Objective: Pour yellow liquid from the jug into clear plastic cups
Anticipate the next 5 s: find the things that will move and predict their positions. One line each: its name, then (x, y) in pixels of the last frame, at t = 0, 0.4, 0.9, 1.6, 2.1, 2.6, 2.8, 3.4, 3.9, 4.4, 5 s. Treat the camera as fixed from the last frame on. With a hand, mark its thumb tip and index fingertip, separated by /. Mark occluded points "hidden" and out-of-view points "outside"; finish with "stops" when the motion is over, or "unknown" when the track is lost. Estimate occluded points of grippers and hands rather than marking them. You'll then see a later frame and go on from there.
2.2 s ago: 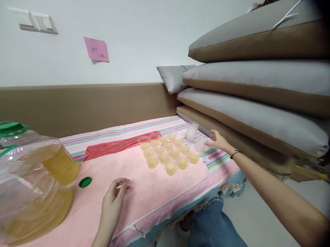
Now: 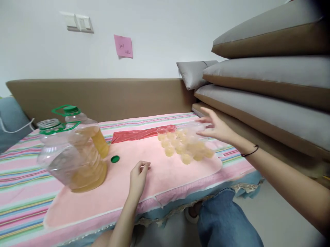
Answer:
open plastic jug with green handle: (72, 159) (72, 159) (72, 159) (72, 159) (80, 166) (79, 167) (86, 167) (197, 204) (215, 210) (214, 207) (210, 210)
clear plastic cup: (193, 133) (157, 169) (155, 173) stops
left hand: (149, 163)/(150, 165) (140, 169)/(142, 171) (133, 176)/(136, 177) (67, 190)/(62, 187) (47, 189)/(54, 180) (21, 201)/(40, 189) (17, 206)/(49, 187) (155, 244)/(169, 181) (202, 241)/(205, 190) (210, 235)/(206, 191) (195, 219)/(205, 199)
right hand: (196, 133)/(200, 109) (156, 171)/(157, 145) (154, 178)/(155, 152) (97, 170)/(103, 153) (71, 180)/(91, 147) (65, 184)/(96, 142) (68, 192)/(105, 137) (205, 227)/(204, 172) (226, 218)/(224, 171) (227, 212)/(219, 171) (205, 203)/(200, 165)

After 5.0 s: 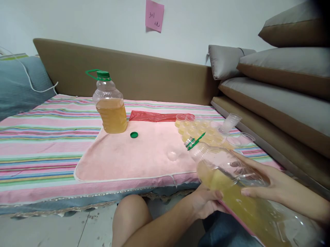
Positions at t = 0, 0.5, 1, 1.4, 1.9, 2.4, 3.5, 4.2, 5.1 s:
open plastic jug with green handle: (242, 192) (241, 188) (239, 185) (238, 184) (237, 183) stops
left hand: (226, 197)/(230, 183) (220, 189)/(229, 179) (216, 185)/(231, 177) (215, 183)/(234, 178) (214, 182)/(235, 176) (213, 181)/(236, 176) (212, 181)/(236, 173) stops
right hand: (237, 186)/(229, 152) (230, 178)/(223, 149) (227, 175)/(221, 147) (227, 174)/(220, 146) (226, 173)/(219, 145) unknown

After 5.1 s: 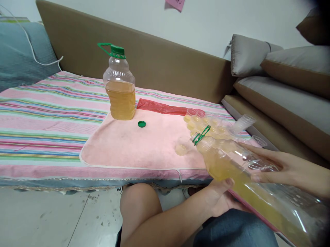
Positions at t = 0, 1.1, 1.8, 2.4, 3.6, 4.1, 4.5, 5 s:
open plastic jug with green handle: (257, 184) (257, 184) (257, 184) (257, 184) (257, 181) (196, 130) (122, 108) (112, 117)
left hand: (233, 181)/(252, 175) (233, 182)/(252, 176) (233, 182)/(253, 177) (232, 181)/(252, 176) (236, 189)/(227, 152) (142, 140)/(153, 126) (82, 143)/(85, 137) (85, 142)/(85, 138)

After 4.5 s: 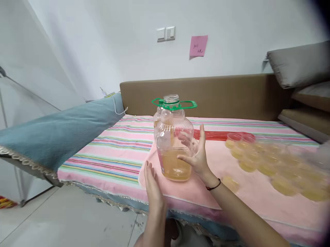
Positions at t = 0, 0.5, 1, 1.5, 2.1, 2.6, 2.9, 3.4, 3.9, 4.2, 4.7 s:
open plastic jug with green handle: (174, 142) (164, 146) (166, 139) stops
clear plastic cup: (230, 183) (230, 183) (230, 183) (235, 178) (255, 174) (267, 172) (266, 172) (267, 173) stops
left hand: (147, 166)/(146, 161) (149, 166)/(146, 162) (205, 177)/(199, 162) (238, 183)/(219, 159) (261, 178)/(239, 155) (275, 177)/(251, 155) (274, 178)/(250, 155) (275, 183)/(249, 159) (235, 184)/(227, 166) (222, 195)/(216, 189) (216, 202)/(215, 196)
right hand: (177, 156)/(202, 124) (165, 157)/(183, 132) (229, 158)/(243, 132) (271, 186)/(265, 176) (278, 187)/(270, 180) (293, 187)/(281, 179) (293, 188)/(281, 180) (293, 188)/(280, 185) (275, 197)/(266, 198) (247, 202)/(242, 197) (222, 200)/(221, 194)

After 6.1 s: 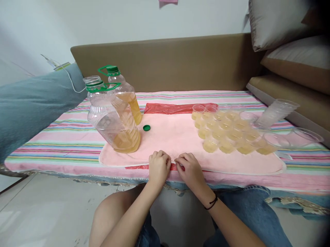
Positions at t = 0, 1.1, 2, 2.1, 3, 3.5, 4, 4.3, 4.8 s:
clear plastic cup: (303, 138) (303, 138) (303, 138) (305, 137) (326, 130) (205, 151) (185, 150) stops
left hand: (168, 159)/(170, 162) (167, 172)/(166, 170) (169, 161)/(173, 162) (171, 160)/(176, 162) (175, 157)/(182, 158) (162, 154)/(169, 154) (156, 154)/(162, 152) (154, 156)/(162, 152) (149, 154)/(157, 151)
right hand: (178, 161)/(174, 164) (178, 172)/(177, 174) (221, 161)/(217, 160) (266, 153)/(263, 150) (320, 123)/outside (202, 154)/(214, 133) (179, 154)/(187, 136) (180, 155)/(189, 137) (181, 158)/(191, 138)

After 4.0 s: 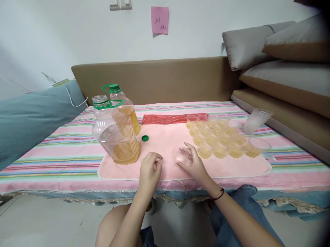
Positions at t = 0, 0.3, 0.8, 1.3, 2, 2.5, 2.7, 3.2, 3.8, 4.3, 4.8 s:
open plastic jug with green handle: (115, 133) (115, 133) (115, 133) (115, 133) (112, 140) (122, 143) (159, 163) (255, 211) (244, 212) (246, 212) (250, 209)
left hand: (156, 163)/(162, 160) (155, 164)/(162, 161) (150, 163)/(157, 160) (120, 156)/(117, 151) (94, 161)/(91, 159) (104, 157)/(113, 152) (132, 163)/(147, 153) outside/(223, 176) (234, 234)/(233, 191) (231, 224)/(237, 197) (230, 216)/(239, 191)
right hand: (178, 162)/(184, 144) (179, 162)/(186, 145) (180, 166)/(188, 146) (149, 152)/(154, 135) (112, 152)/(132, 125) (126, 162)/(149, 121) (167, 184)/(180, 137) (266, 219)/(275, 166) (256, 219)/(255, 172) (252, 211)/(246, 167) (248, 204)/(244, 161)

